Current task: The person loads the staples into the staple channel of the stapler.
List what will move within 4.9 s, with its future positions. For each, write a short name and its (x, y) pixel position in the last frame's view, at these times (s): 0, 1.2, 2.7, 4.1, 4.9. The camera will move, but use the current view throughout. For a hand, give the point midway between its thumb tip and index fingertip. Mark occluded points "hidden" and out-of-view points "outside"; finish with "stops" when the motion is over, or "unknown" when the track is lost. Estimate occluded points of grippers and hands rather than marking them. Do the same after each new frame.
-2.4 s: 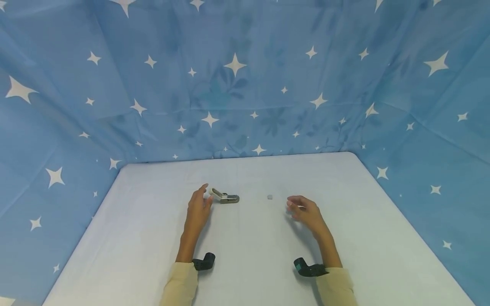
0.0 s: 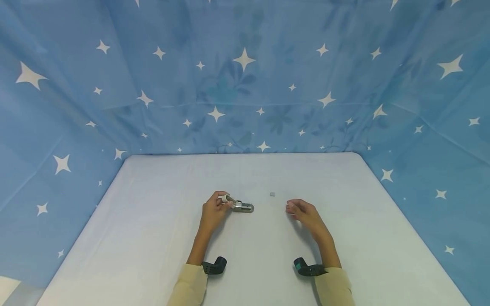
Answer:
right hand: (292, 204) (286, 203) (278, 194) stops

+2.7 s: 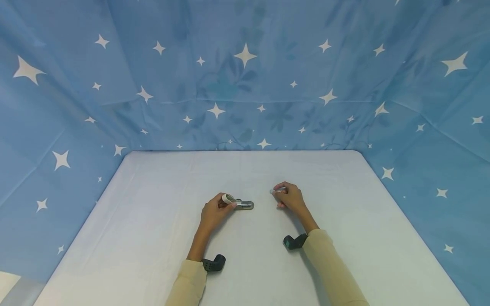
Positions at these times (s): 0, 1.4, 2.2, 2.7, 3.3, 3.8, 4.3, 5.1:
small strip of staples: (273, 191) (273, 190) (273, 193) (273, 194) (258, 199) (253, 200) (247, 201) (245, 202)
right hand: (278, 191) (278, 189) (279, 190) (278, 191) (262, 199) (256, 200) (252, 203) (251, 204)

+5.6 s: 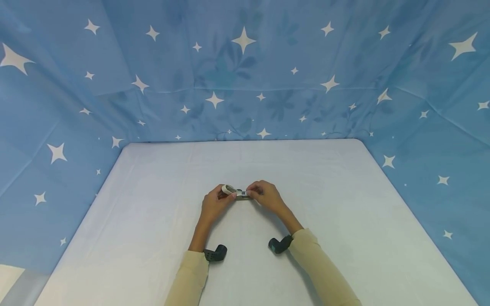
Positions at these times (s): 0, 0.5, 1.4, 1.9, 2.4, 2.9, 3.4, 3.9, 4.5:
left hand: (238, 193) (238, 192) (238, 190) (233, 184) (240, 187) (247, 189) (246, 192) stops
right hand: (251, 193) (250, 192) (256, 195) (256, 196) (257, 196) (261, 190) stops

